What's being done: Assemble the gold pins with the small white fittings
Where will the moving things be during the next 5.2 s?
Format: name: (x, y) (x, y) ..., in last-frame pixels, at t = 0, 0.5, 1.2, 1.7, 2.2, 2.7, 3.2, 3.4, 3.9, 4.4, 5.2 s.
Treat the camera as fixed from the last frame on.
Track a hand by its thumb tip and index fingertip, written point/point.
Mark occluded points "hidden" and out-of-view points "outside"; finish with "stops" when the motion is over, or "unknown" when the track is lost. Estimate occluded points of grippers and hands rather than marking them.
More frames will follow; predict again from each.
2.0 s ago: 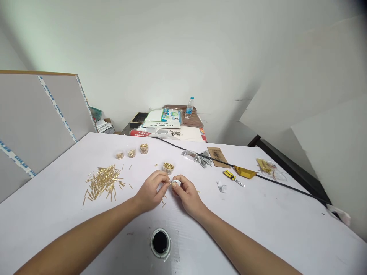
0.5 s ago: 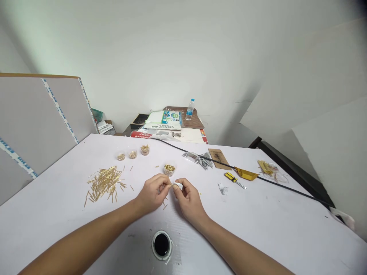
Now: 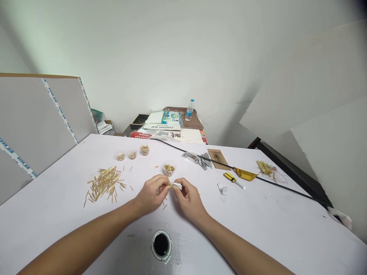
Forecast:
left hand: (169, 186)/(170, 189) (169, 184)/(169, 187) (170, 185)/(170, 188) (167, 183)/(166, 191) (168, 185)/(168, 193) (164, 187)/(166, 191) (169, 188)/(163, 197) stops

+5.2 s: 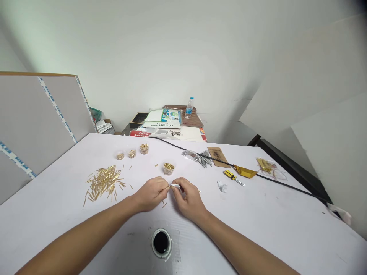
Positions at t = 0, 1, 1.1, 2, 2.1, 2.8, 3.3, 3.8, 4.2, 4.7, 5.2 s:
left hand: (168, 188)/(162, 195) (166, 191)/(160, 198) (168, 191)/(159, 197) (168, 188)/(168, 191) (168, 186)/(166, 192) (168, 189)/(163, 197) (167, 184)/(171, 182) (165, 181)/(168, 182) (165, 186)/(169, 188) (157, 176)/(164, 174) (158, 173)/(161, 172)
right hand: (174, 186)/(172, 189) (171, 189)/(170, 191) (174, 190)/(170, 190) (172, 184)/(171, 186) (173, 184)/(172, 185) (170, 186)/(170, 191) (171, 183)/(172, 186) (174, 180)/(173, 182) (175, 179)/(175, 180) (172, 182)/(171, 184) (170, 185)/(170, 187)

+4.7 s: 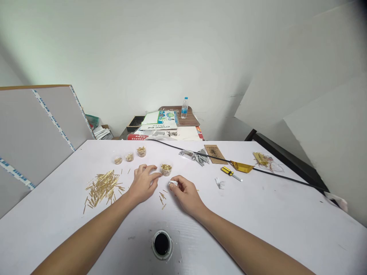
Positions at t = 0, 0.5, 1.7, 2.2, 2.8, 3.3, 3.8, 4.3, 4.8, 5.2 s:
left hand: (155, 178)/(162, 176) (156, 176)/(159, 174) (161, 180)/(164, 178) (163, 184)/(166, 179) (164, 183)/(165, 182) (165, 184)/(166, 184) (164, 184)/(165, 182) (160, 177)/(161, 176) (155, 178)/(156, 181) (160, 177)/(162, 174)

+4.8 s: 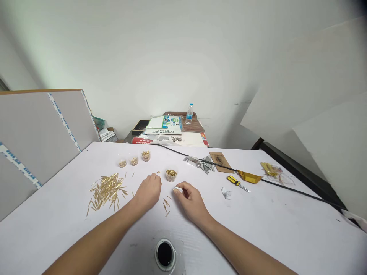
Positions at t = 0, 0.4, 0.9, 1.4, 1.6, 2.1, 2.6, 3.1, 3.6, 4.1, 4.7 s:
small white fitting: (179, 189) (179, 188) (178, 190) (178, 190) (178, 189) (178, 190) (179, 191) (178, 191) (178, 191) (180, 187) (174, 196)
gold pin: (166, 183) (165, 181) (169, 188) (171, 190) (172, 190) (172, 191) (173, 189) (173, 192) (172, 191) hidden hidden
left hand: (159, 183)/(160, 186) (165, 183)/(167, 179) (167, 184)/(167, 191) (169, 189)/(169, 192) (170, 190)/(169, 192) (170, 192)/(170, 195) (172, 192)/(170, 194) (170, 192)/(170, 197) (169, 194)/(169, 197) (169, 186)/(168, 193) (170, 188)/(164, 197)
right hand: (174, 189)/(175, 192) (174, 189)/(174, 192) (173, 190)/(173, 192) (174, 190)/(174, 192) (174, 190)/(174, 191) (175, 191)/(174, 193) (178, 192)/(177, 195) (176, 192)/(175, 195) (173, 192)/(175, 196) (176, 187)/(177, 190) (172, 198)/(169, 196)

